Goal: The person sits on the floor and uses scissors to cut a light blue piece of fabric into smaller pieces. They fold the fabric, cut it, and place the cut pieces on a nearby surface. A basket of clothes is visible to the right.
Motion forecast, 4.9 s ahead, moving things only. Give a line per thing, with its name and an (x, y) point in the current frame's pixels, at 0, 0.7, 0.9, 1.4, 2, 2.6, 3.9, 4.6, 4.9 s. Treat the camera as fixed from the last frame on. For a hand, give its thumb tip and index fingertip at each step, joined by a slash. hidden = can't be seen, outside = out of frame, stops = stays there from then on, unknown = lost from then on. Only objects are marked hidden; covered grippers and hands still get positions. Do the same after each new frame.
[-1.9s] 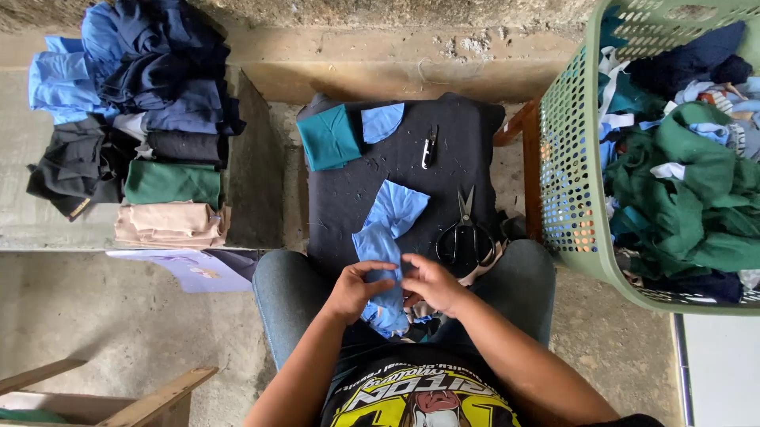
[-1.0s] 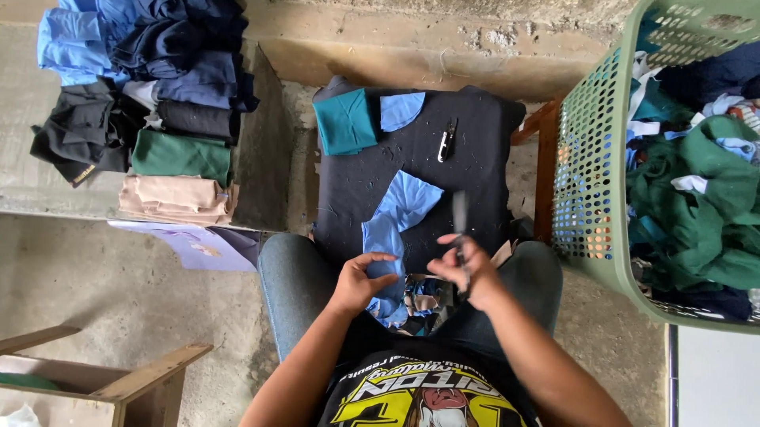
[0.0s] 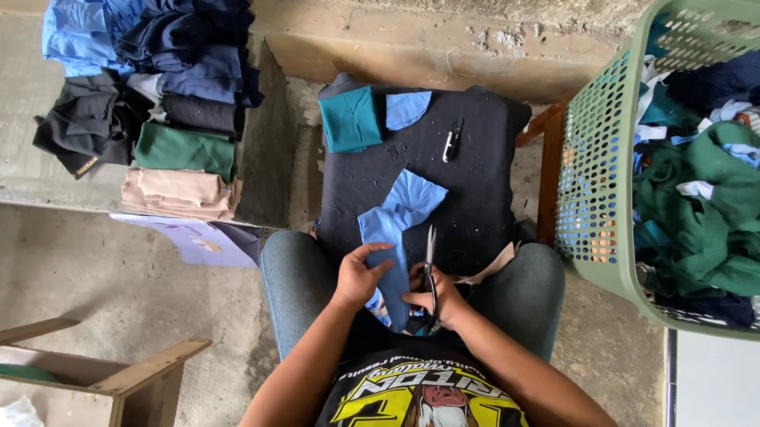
black-handled scissors: (430, 275) (434, 275) (436, 274) (428, 280) (442, 256) (452, 255) (452, 293) (449, 299) (446, 300)
left hand: (392, 264)/(388, 248) (391, 269)/(390, 249) (398, 272)/(394, 243) (392, 267)/(386, 238) (413, 285)/(414, 261) (407, 280)/(408, 257) (408, 300)/(416, 268) (407, 308)/(417, 276) (406, 307)/(416, 277)
right hand: (395, 302)/(408, 282) (412, 296)/(414, 277) (409, 291)/(415, 275) (402, 313)/(411, 284) (416, 273)/(424, 251) (425, 266)/(425, 243) (441, 325)/(436, 302) (432, 328)/(442, 306) (430, 326)/(445, 311)

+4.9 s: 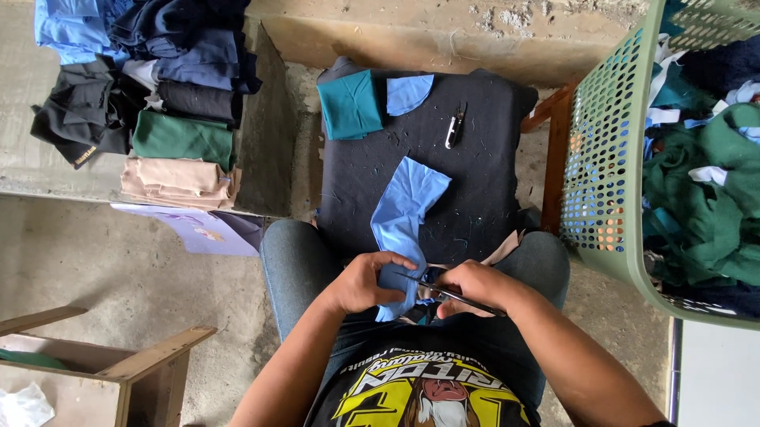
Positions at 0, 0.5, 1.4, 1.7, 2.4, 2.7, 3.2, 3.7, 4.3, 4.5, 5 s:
black-handled scissors: (446, 292) (444, 293) (440, 294) (440, 295) (439, 296) (439, 298) (442, 297) (434, 296) (430, 296) stops
left hand: (405, 299)/(416, 268) (398, 294)/(410, 265) (388, 296)/(405, 260) (387, 295)/(404, 260) (386, 297)/(404, 260) (385, 297)/(404, 259) (387, 300)/(407, 260) (393, 307)/(413, 265) stops
right hand: (431, 317)/(445, 303) (432, 324)/(438, 299) (432, 327)/(441, 301) (428, 324)/(440, 302) (430, 335)/(441, 306) (429, 335)/(435, 299) (431, 331)/(436, 299) (419, 333)/(427, 296) (417, 330)/(428, 304) (418, 333)/(429, 305) (413, 336)/(437, 307)

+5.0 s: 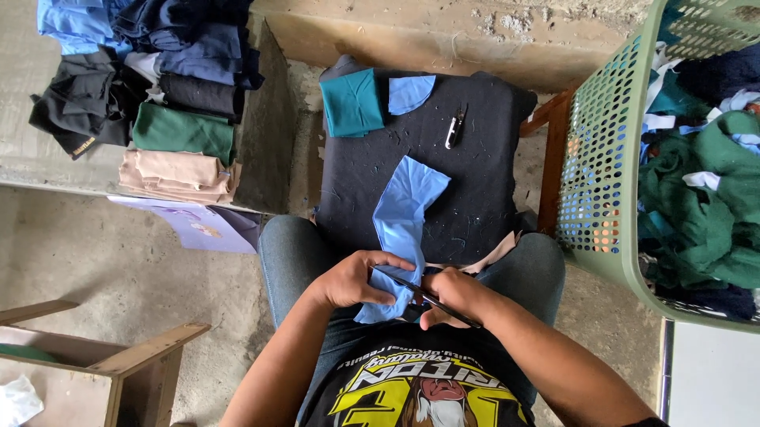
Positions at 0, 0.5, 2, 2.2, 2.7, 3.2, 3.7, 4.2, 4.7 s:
black-handled scissors: (426, 297) (456, 239) (468, 228) stops
large light blue fabric piece: (400, 222) (402, 208) (400, 197) (400, 197) (400, 197) (400, 197) (400, 197) (401, 197) (402, 205)
small light blue fabric strip: hidden (385, 283) (398, 244) (400, 240) (430, 154) (403, 103) (415, 92) stops
left hand: (395, 302)/(412, 264) (390, 282)/(400, 239) (405, 254)/(400, 238) (392, 246)/(390, 240) (379, 264)/(377, 207) (373, 260)/(377, 204) (374, 258)/(378, 203) (372, 241)/(370, 202) (380, 262)/(376, 250)
right hand: (412, 331)/(436, 303) (441, 249)/(460, 238) (408, 250)/(409, 235) (409, 241)/(411, 233) (434, 131)/(430, 138) (415, 82)/(403, 86) (383, 128)/(389, 93) (394, 232)/(399, 211) (397, 243)/(394, 226)

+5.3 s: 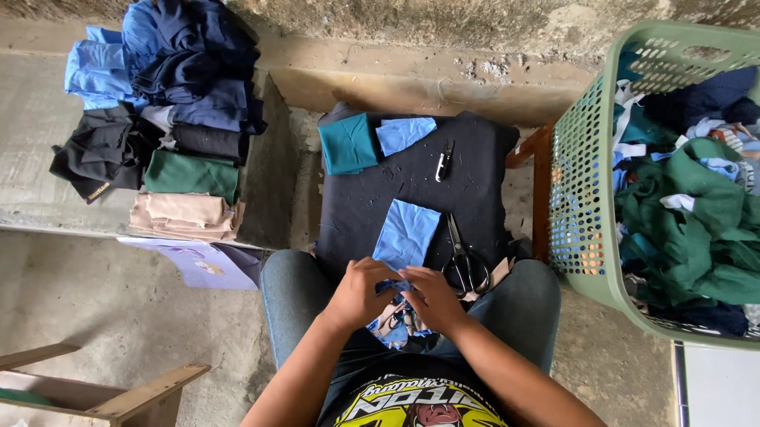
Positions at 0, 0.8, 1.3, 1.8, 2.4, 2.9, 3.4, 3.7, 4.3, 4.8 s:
left hand: (394, 294)/(402, 280) (379, 254)/(379, 249) (392, 270)/(380, 231) (394, 257)/(398, 236) (392, 264)/(393, 245) (393, 270)/(401, 253) (387, 273)/(396, 258) (387, 286)/(394, 258) (393, 281)/(396, 271) (385, 283)/(395, 268)
right hand: (405, 291)/(398, 275) (410, 277)/(412, 290) (421, 262)/(418, 261) (425, 225)/(427, 216) (424, 229)/(430, 216) (416, 237)/(420, 227) (411, 263)/(415, 234) (417, 283)/(411, 257) (413, 292)/(408, 259) (417, 285)/(411, 264)

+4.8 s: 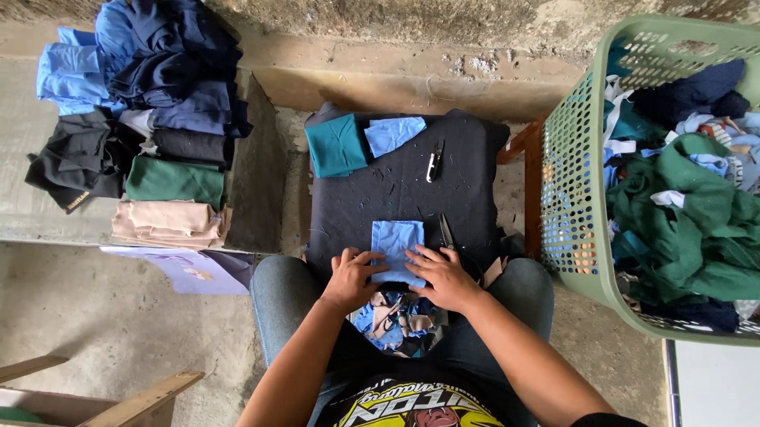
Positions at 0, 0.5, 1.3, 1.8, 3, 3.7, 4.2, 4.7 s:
large light blue fabric piece: (398, 250) (398, 240) (398, 237) (393, 239) (394, 290) stops
left hand: (378, 286)/(387, 270) (381, 246)/(374, 249) (367, 236)/(362, 237) (391, 278)/(394, 247) (364, 259)/(365, 263) (378, 249)/(371, 239) (376, 243)/(375, 245) (387, 273)/(387, 271)
right hand: (410, 287)/(404, 265) (413, 244)/(423, 251) (412, 231)/(424, 215) (404, 237)/(411, 226) (400, 316)/(408, 250) (403, 315)/(412, 246) (407, 314)/(423, 240) (407, 304)/(429, 244)

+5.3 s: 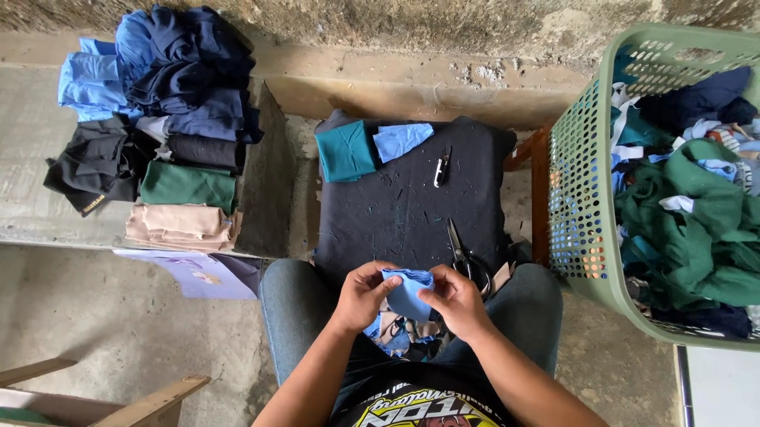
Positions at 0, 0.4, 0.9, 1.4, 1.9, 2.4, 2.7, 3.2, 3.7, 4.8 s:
large light blue fabric piece: (408, 292) (417, 288) (409, 286) (402, 268) (400, 160) (396, 134) stops
left hand: (402, 279)/(404, 271) (417, 289)/(410, 267) (401, 285)/(398, 273) (390, 267)/(389, 235) (385, 172)/(383, 152) (377, 163)/(378, 139) (399, 233)/(390, 199) (407, 334)/(405, 331) (378, 290)/(371, 262) (360, 314)/(368, 271)
right hand: (414, 296)/(420, 282) (433, 269)/(433, 269) (424, 282)/(426, 271) (408, 262)/(410, 259) (418, 161)/(427, 154) (427, 150)/(423, 135) (399, 189)/(394, 173) (394, 222)/(389, 219) (399, 303)/(391, 290) (401, 337)/(390, 306)

